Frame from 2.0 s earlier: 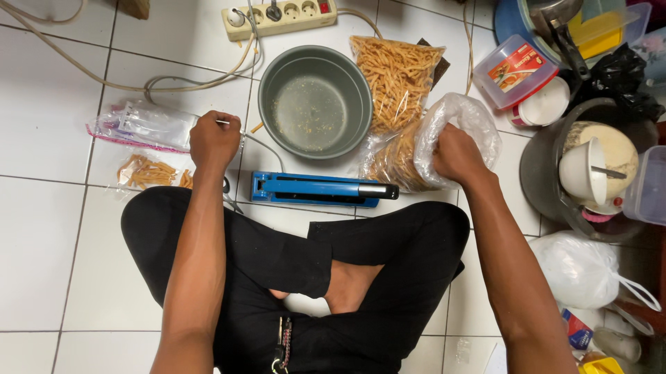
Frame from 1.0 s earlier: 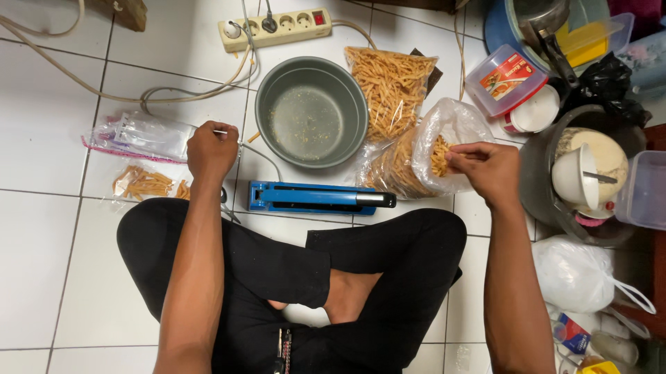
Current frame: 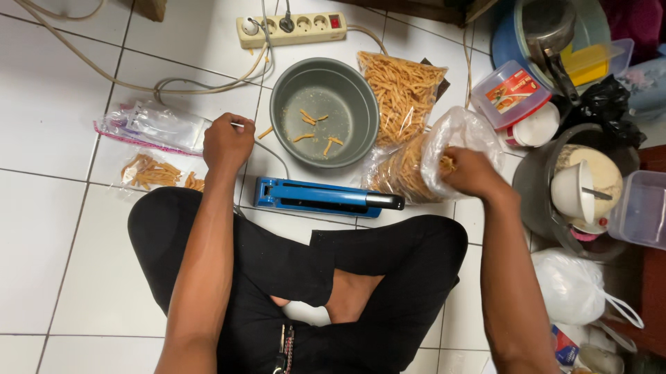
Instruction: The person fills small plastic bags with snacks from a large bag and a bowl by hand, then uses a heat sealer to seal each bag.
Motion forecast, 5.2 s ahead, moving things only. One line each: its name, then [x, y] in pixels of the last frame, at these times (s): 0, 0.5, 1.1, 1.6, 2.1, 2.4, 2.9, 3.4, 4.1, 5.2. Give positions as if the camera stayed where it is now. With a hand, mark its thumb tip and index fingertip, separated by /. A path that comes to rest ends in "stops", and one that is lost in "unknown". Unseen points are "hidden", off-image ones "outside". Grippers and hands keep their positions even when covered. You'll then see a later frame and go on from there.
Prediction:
handful of orange snack sticks: hidden hidden [448, 161] [471, 144] [320, 132] hidden hidden hidden hidden hidden
left hand: [248, 126]/[246, 126] [246, 126]/[243, 126] [246, 127]/[244, 127] [246, 123]/[247, 126] [244, 126]/[241, 125] [216, 118]/[225, 114] [230, 162]/[226, 152] [223, 141]/[177, 125] [212, 153]/[201, 139] [322, 223]/[330, 229]
right hand: [441, 172]/[440, 158] [442, 165]/[444, 167] [448, 160]/[448, 148] [476, 139]/[483, 129] [343, 123]/[341, 114] [429, 97]/[429, 93] [494, 169]/[495, 161] [484, 192]/[483, 186] [490, 210]/[486, 204] [331, 243]/[337, 219]

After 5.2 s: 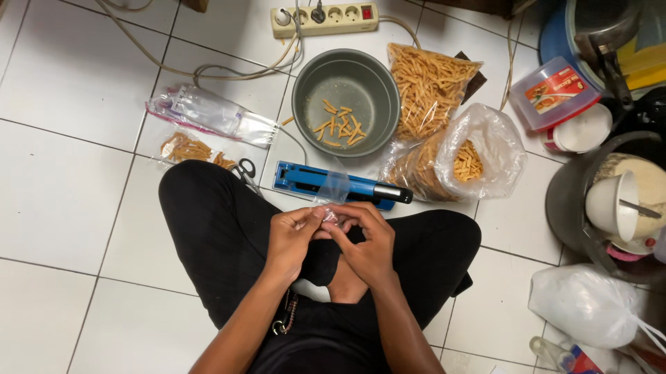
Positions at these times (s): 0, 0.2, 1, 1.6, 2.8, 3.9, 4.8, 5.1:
small clear plastic bag: [332, 197] [336, 200] [334, 223] [317, 210] [324, 203] [321, 199] [320, 207] [319, 209]
pinch of orange snack sticks: hidden hidden hidden hidden hidden [332, 132] [329, 192] [306, 204]
left hand: [323, 206]/[331, 212] [338, 220]/[339, 223] [339, 251]/[340, 196] [319, 224]/[328, 194] [331, 212]/[328, 195] [330, 210]/[327, 190] [332, 212]/[325, 191] [330, 213]/[324, 195]
right hand: [326, 224]/[333, 202] [338, 224]/[342, 217] [349, 227]/[343, 220] [328, 209]/[332, 217] [337, 133]/[342, 126] [335, 134]/[339, 129] [347, 195]/[350, 193] [313, 205]/[311, 196]

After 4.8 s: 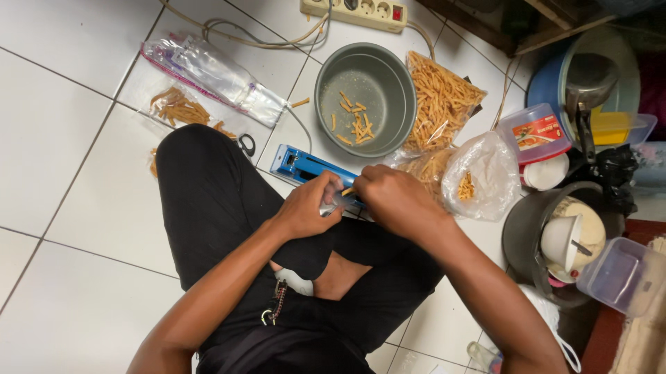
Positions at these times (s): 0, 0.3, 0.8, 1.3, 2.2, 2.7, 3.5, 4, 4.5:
small clear plastic bag: [332, 204] [336, 206] [335, 206] [350, 191] [339, 178] [335, 197] [330, 196] [329, 192] [328, 190]
pinch of orange snack sticks: [349, 191] [330, 201] [336, 197] [343, 193] [328, 180] [325, 208] [316, 207] stops
left hand: [343, 211]/[339, 188] [341, 212]/[337, 192] [341, 221]/[338, 190] [331, 180]/[333, 181] [321, 162]/[340, 174] [319, 173]/[368, 201] [332, 177]/[360, 198] [330, 171]/[360, 188] [329, 170]/[359, 186]
right hand: [366, 198]/[370, 197] [338, 204]/[336, 194] [334, 214]/[334, 209] [373, 197]/[374, 200] [357, 178]/[357, 180] [358, 182]/[356, 188] [348, 191]/[332, 188] [348, 128]/[370, 112] [361, 124]/[363, 120]

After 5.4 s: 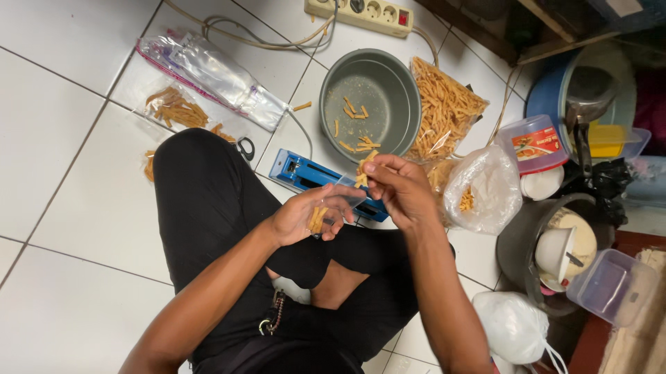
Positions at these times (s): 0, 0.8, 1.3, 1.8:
pinch of orange snack sticks: [365, 169] [362, 177] [361, 179] [356, 187]
right hand: [367, 168]/[370, 162] [359, 175]/[366, 172] [361, 178]/[369, 176] [352, 188]/[361, 179]

